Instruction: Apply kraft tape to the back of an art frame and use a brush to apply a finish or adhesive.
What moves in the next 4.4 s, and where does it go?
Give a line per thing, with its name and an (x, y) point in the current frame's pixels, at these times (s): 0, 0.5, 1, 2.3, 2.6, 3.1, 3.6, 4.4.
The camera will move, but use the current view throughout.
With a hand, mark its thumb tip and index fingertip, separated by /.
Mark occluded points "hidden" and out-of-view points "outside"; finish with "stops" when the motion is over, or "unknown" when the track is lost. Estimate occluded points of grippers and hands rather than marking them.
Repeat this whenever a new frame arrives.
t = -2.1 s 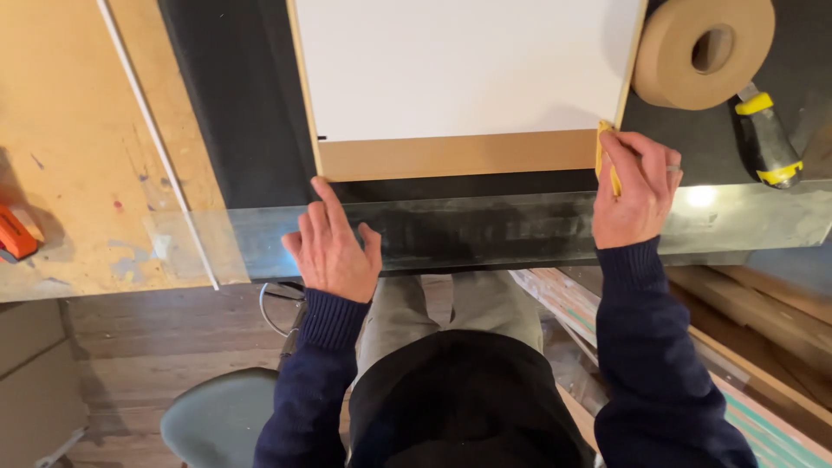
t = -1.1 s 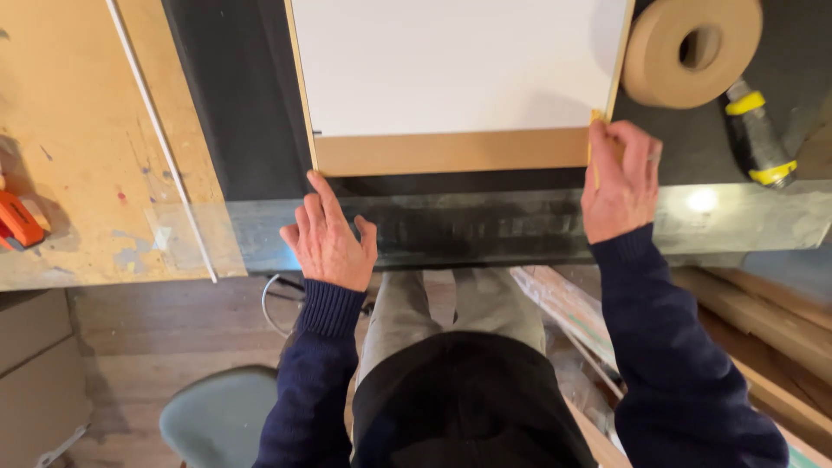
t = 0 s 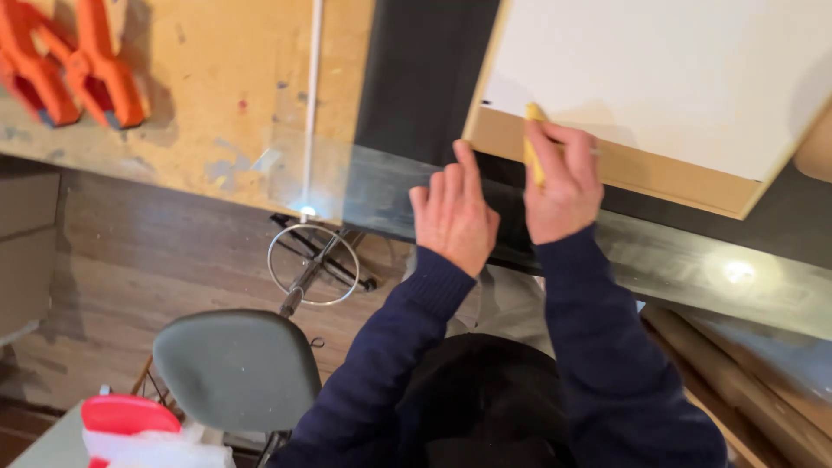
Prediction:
yellow cloth: (534, 146) (478, 136) (614, 168) (645, 54) (413, 53) (407, 40) stops
wooden picture frame with white backing: (657, 81) (657, 81) (657, 81) (657, 81) (657, 81) (635, 94) outside (659, 103)
left hand: (482, 207)/(452, 139) (474, 195)/(454, 144) (492, 207)/(477, 141) (605, 232)/(598, 209) (595, 216)/(602, 205) (592, 215)/(584, 197) outside (706, 22)/outside
right hand: (533, 155)/(531, 121) (468, 151)/(466, 119) (656, 206)/(651, 174) (740, 61)/(757, 20) (456, 34)/outside (651, 15)/outside outside (643, 217)/(619, 203)

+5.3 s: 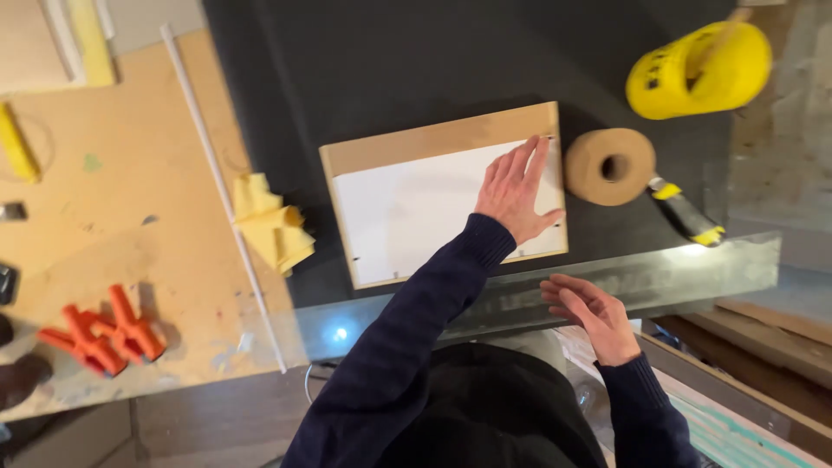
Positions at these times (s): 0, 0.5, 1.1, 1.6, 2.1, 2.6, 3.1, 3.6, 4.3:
roll of brown kraft tape: (610, 166) (629, 160) (638, 237) (563, 288) (477, 270) (468, 270) (469, 271) (465, 274) (460, 275)
left hand: (562, 211)/(545, 137) (653, 202)/(673, 112) (671, 270)/(599, 216) (516, 332)/(507, 286) (385, 297)/(374, 279) (380, 288)/(368, 283) stops
right hand: (568, 295)/(555, 277) (668, 284)/(651, 267) (642, 271)/(684, 227) (549, 339)/(555, 291) (456, 308)/(475, 266) (442, 294)/(457, 261) (449, 292)/(462, 260) (447, 297)/(458, 261) (444, 298)/(456, 260)

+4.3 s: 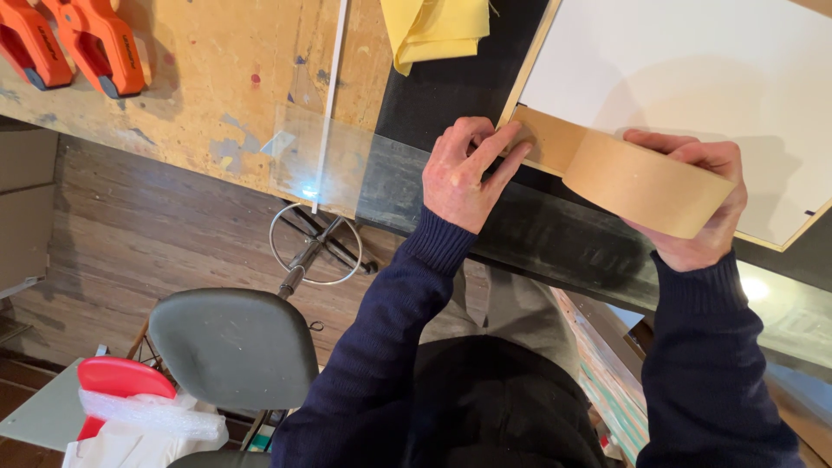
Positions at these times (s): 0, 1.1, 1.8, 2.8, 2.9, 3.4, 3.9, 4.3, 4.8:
roll of brown kraft tape: (647, 182) (642, 180) outside outside outside stops
left hand: (523, 149)/(515, 126) (493, 144)/(517, 121) (535, 144)/(552, 126) (544, 143)/(558, 126) (538, 147)/(554, 129) (529, 145)/(544, 128) (528, 144)/(540, 128) stops
right hand: (616, 203)/(678, 155) (613, 202)/(672, 160) outside outside outside (819, 242)/(812, 230) (804, 234)/(808, 230) (800, 240)/(815, 233) (797, 241)/(816, 234)

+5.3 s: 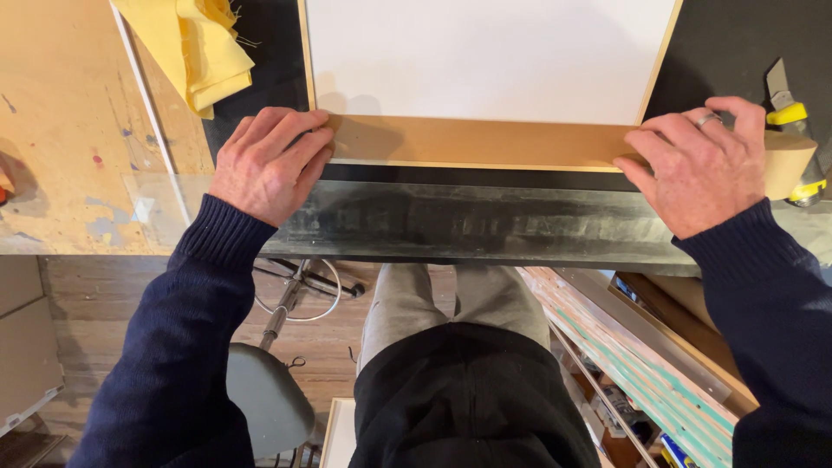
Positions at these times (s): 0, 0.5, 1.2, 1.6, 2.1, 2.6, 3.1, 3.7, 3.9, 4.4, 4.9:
roll of brown kraft tape: (785, 162) (785, 162) (785, 162) (785, 162) (785, 162) (785, 162) (785, 162) (785, 162) (785, 162) (785, 162) (756, 128)
left hand: (325, 149)/(325, 132) (340, 146)/(331, 124) (484, 171)/(516, 139) (572, 172)/(602, 136) (580, 171)/(602, 128) (582, 192)/(605, 131) (582, 192)/(602, 131) (583, 191)/(607, 129) (581, 193)/(604, 130) (585, 187)/(603, 132) (629, 157)/(679, 87)
right hand: (621, 156)/(640, 145) (619, 158)/(647, 145) (628, 152)/(658, 141) (644, 150)/(647, 137) (631, 148)/(631, 140) (655, 117)/(664, 122) (634, 120)/(652, 127) (655, 140)/(664, 144) (635, 161)/(637, 159) (670, 130)/(663, 124) (743, 150)/outside

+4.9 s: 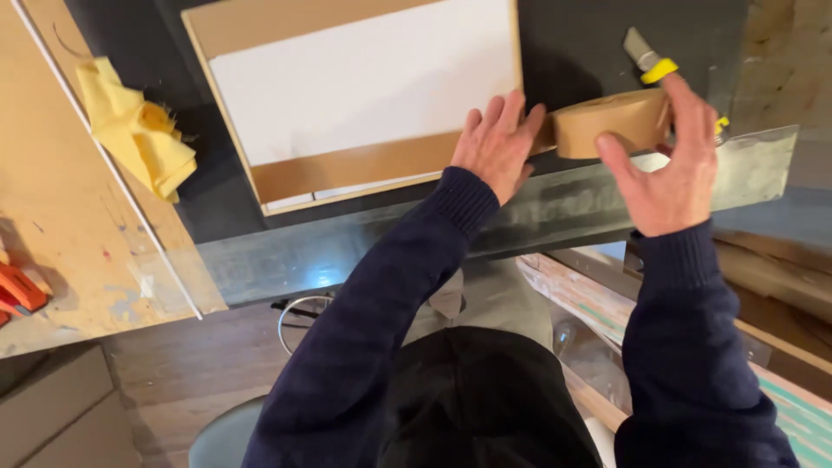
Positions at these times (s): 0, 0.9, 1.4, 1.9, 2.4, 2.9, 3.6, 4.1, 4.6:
roll of brown kraft tape: (611, 125) (631, 88) stops
left hand: (528, 169)/(542, 105) (625, 258)/(611, 224) (675, 235)/(647, 181) (677, 196)/(667, 149) (685, 173)/(681, 143) (672, 172)/(657, 156) (643, 159)/(627, 145) (641, 157)/(624, 138) (648, 167)/(637, 163)
right hand: (603, 146)/(672, 89) (698, 73)/(700, 22) (779, 134)/(792, 106) (704, 193)/(726, 150) (690, 175)/(703, 149) (691, 163)/(692, 147) (683, 148)/(672, 143) (661, 170)/(666, 154) (673, 166)/(676, 155)

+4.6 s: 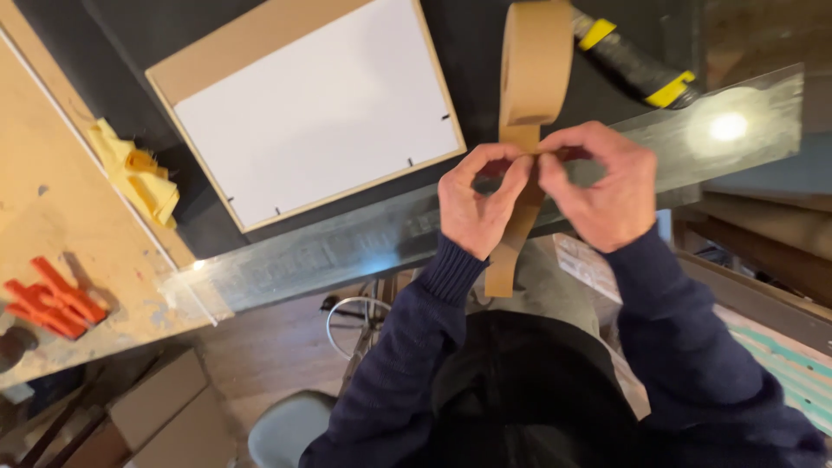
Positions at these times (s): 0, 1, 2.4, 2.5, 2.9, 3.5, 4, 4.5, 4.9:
black and yellow utility knife: (630, 62) (630, 62) (625, 55) (669, 67) (645, 188) (619, 169) (622, 164) (639, 164) (629, 163)
left hand: (527, 161)/(521, 157) (526, 182)/(523, 182) (511, 194)/(503, 168) (501, 188)/(499, 168) (505, 178)/(503, 161) (520, 186)/(517, 169) (521, 188)/(516, 169) (523, 192)/(521, 169) (523, 198)/(520, 169)
right hand: (546, 158)/(547, 146) (551, 190)/(551, 173) (614, 84)/(637, 45) (654, 100)/(681, 56) (639, 208)/(631, 175) (596, 196)/(587, 158) (601, 193)/(589, 153) (614, 192)/(605, 151) (616, 191)/(593, 153)

